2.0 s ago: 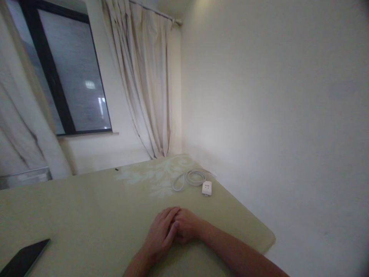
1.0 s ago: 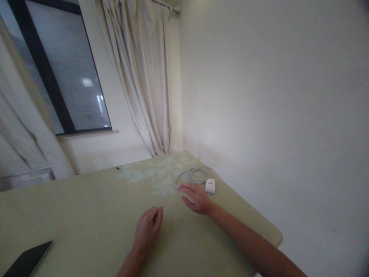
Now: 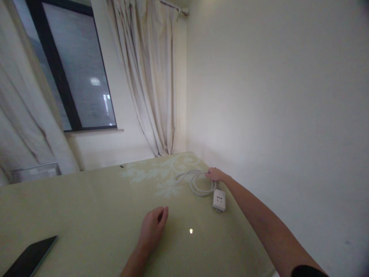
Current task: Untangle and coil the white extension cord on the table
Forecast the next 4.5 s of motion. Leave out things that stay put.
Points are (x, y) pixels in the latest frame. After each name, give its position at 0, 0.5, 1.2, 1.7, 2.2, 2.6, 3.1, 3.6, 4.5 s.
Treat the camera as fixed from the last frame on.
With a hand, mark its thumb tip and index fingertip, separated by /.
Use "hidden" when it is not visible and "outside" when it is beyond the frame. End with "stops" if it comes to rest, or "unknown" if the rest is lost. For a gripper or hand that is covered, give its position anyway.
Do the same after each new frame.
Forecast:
white extension cord with socket block: (204, 186) (193, 167) (171, 166) (176, 163) (172, 169) (166, 168) (160, 165) (164, 169) (167, 166)
left hand: (168, 207)/(161, 221) (168, 209)/(162, 222) (149, 199)/(149, 196) (179, 182)/(179, 180) (173, 185)/(173, 183) (166, 185)/(167, 178) (140, 167)/(140, 170) (138, 179)/(134, 184) (139, 170)/(140, 177)
right hand: (205, 174)/(206, 172) (192, 155)/(191, 155) (173, 151)/(174, 153) (177, 149)/(179, 153) (171, 153)/(170, 151) (165, 156)/(163, 153) (181, 148)/(178, 147) (202, 139)/(201, 138) (208, 136)/(210, 147)

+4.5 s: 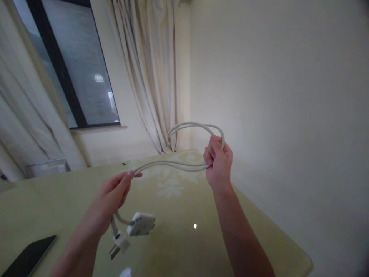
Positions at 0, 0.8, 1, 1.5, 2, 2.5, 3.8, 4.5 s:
white extension cord with socket block: (164, 169) (157, 167) (160, 170) (146, 169) (148, 174) (155, 180) (172, 171) (171, 170)
left hand: (136, 172)/(138, 178) (94, 172)/(103, 169) (115, 169)/(120, 169) (133, 168)/(140, 175) (140, 170)/(142, 163) (146, 168)/(142, 157) (165, 181)/(169, 189) (159, 173)/(163, 182)
right hand: (213, 134)/(214, 146) (223, 133)/(227, 144) (199, 141)/(205, 140) (159, 170)/(160, 162) (150, 179)/(151, 168) (143, 192)/(146, 190) (169, 156)/(169, 157) (164, 167)/(169, 156)

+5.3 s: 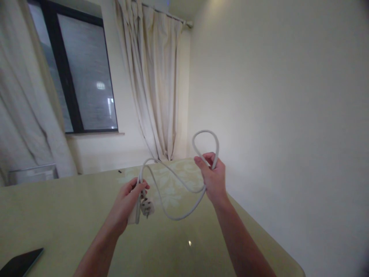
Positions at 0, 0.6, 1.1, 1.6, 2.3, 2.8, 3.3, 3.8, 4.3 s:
white extension cord with socket block: (170, 185) (202, 186) (199, 163) (169, 151) (169, 213) (161, 210) (173, 195) (163, 196) (160, 215)
left hand: (148, 181)/(148, 188) (141, 195)/(135, 206) (166, 179)/(158, 187) (125, 142)/(122, 157) (141, 116)/(141, 135) (173, 175)/(171, 159) (199, 185)/(193, 186) (183, 185)/(176, 196) (184, 198)/(165, 206)
right hand: (195, 157)/(199, 162) (350, 113)/(329, 138) (344, 27)/(301, 63) (238, 140)/(244, 142) (160, 143)/(162, 148) (161, 107)/(168, 120) (174, 103)/(175, 112) (207, 136)/(212, 137) (190, 154)/(172, 142)

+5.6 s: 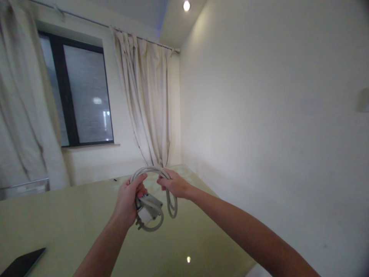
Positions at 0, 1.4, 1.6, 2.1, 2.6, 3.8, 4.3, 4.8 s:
white extension cord with socket block: (152, 197) (158, 178) (157, 180) (156, 179) (157, 183) (149, 197) (165, 184) (172, 188)
left hand: (149, 175)/(137, 188) (155, 185)/(148, 187) (154, 184)/(150, 183) (145, 185)/(146, 180) (155, 181)/(155, 181) unknown
right hand: (158, 182)/(160, 183) (167, 165)/(171, 162) (168, 165)/(171, 163) (172, 162)/(175, 161) (168, 169)/(168, 165) (184, 162)/(186, 159) (204, 156)/(205, 159) (218, 155)/(216, 157)

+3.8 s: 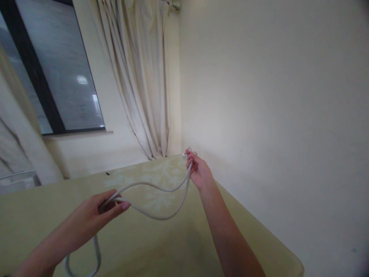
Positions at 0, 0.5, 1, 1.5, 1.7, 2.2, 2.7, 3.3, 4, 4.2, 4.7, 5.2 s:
white extension cord with socket block: (147, 200) (166, 184) (176, 187) (169, 211) (140, 210) (130, 210) (135, 206) (139, 217) (135, 233) (136, 235) (138, 233) (144, 224)
right hand: (190, 154)/(192, 150) (216, 147)/(218, 150) (235, 145)/(232, 148) (178, 156)/(176, 165) (147, 180)/(154, 195) (136, 197)/(140, 207) (140, 193)/(147, 206) (137, 198)/(146, 193) (148, 191)/(149, 185) (151, 188)/(159, 181) (149, 193)/(157, 182) (160, 169)/(171, 158)

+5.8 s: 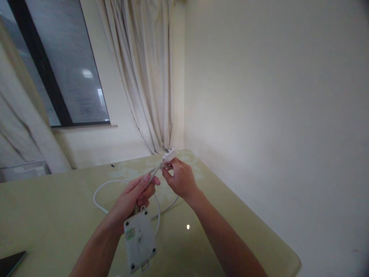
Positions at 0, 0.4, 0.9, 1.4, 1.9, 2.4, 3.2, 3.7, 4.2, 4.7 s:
white extension cord with socket block: (142, 219) (147, 220) (137, 218) (135, 219) (136, 210) (146, 201) (156, 192) (187, 209) (202, 177) (216, 204)
left hand: (151, 175)/(157, 184) (153, 173)/(163, 181) (155, 180)/(151, 187) (146, 176)/(150, 178) (140, 170)/(146, 172) (148, 185)/(152, 170) (111, 185)/(117, 185) (112, 188)/(118, 179) (107, 176)/(110, 186) (122, 182)/(124, 183)
right hand: (163, 170)/(164, 163) (166, 169)/(155, 160) (167, 173)/(157, 173) (163, 182)/(153, 178) (158, 183)/(157, 172) (170, 166)/(172, 156) (225, 174)/(226, 170) (315, 134)/(305, 144) outside (304, 80)/(309, 85)

